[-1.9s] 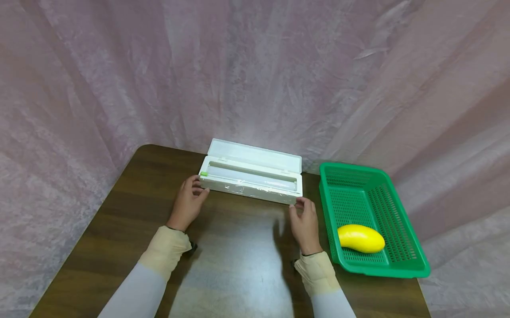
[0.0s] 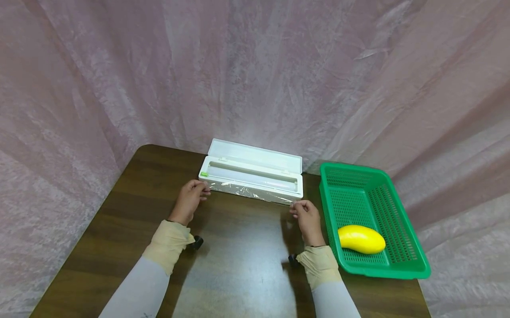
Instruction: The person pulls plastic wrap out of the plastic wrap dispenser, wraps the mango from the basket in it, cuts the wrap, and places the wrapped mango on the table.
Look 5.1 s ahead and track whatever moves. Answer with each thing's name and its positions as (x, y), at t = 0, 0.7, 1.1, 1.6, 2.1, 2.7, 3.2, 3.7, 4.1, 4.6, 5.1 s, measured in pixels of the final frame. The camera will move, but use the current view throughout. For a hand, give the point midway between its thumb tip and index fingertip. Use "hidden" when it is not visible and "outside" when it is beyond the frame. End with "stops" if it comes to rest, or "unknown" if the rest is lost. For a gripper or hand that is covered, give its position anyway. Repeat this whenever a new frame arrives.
clear plastic wrap sheet: (248, 192) (249, 187) (250, 186) (251, 183) (252, 181) (253, 178) (254, 176) (255, 175) stops
left hand: (205, 184) (204, 181) (204, 179) (205, 176) (206, 172) (207, 165) (208, 163) (209, 161) (208, 160) stops
right hand: (292, 203) (294, 199) (296, 194) (298, 188) (299, 184) (299, 181) (300, 179) (300, 177) (301, 176) stops

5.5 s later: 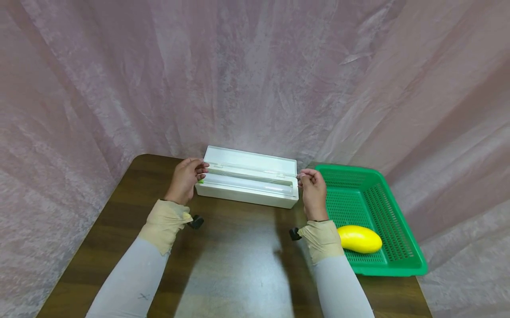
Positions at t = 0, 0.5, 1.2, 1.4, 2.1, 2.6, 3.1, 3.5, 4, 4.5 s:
left hand: (201, 161) (201, 159) (200, 155) (199, 154) (199, 151) (197, 149) (197, 147) (196, 146) stops
right hand: (299, 172) (300, 170) (303, 167) (304, 166) (307, 164) (308, 163) (311, 161) (312, 161) (314, 160) (316, 159)

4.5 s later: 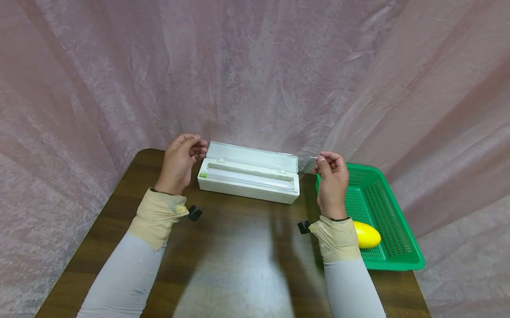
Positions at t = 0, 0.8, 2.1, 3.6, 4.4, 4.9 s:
clear plastic wrap sheet: (254, 162) (254, 172) (249, 200) (243, 222) stops
left hand: (197, 138) (192, 152) (182, 210) (183, 248) (185, 254) (185, 254)
right hand: (318, 155) (318, 167) (313, 215) (296, 255) (287, 263) (283, 262)

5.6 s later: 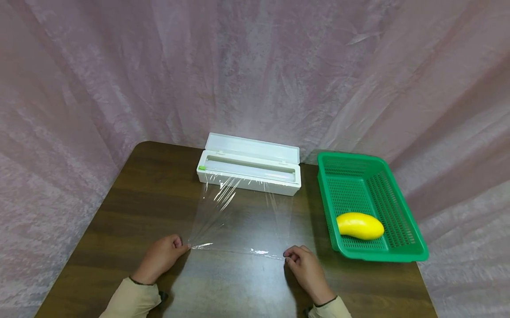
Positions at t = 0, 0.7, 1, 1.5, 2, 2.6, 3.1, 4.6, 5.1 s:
right hand: (284, 256) (286, 259) (288, 259) (301, 246) (319, 236) (339, 230) (349, 226) stops

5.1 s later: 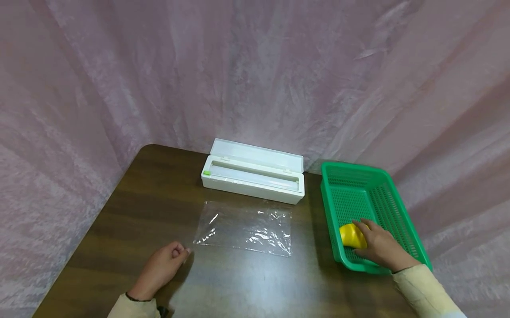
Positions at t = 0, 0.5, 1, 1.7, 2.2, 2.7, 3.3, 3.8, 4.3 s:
yellow mango: (362, 237) (362, 238) (361, 236) (359, 234) (359, 233) (359, 230) (364, 222) (365, 217) (356, 212)
right hand: (349, 236) (349, 239) (350, 236) (352, 234) (354, 232) (358, 229) (364, 223) (365, 218) (357, 212)

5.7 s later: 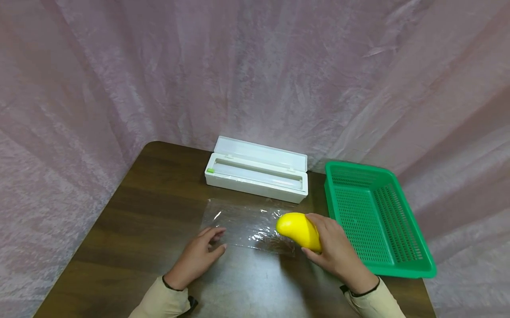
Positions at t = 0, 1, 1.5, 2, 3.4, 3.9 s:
yellow mango: (300, 231) (269, 254) (260, 256) (257, 254) (255, 216) (255, 210)
left hand: (225, 236) (246, 246) (253, 252) (252, 250) (248, 214) (247, 208)
right hand: (302, 232) (271, 254) (261, 257) (257, 253) (259, 218) (257, 211)

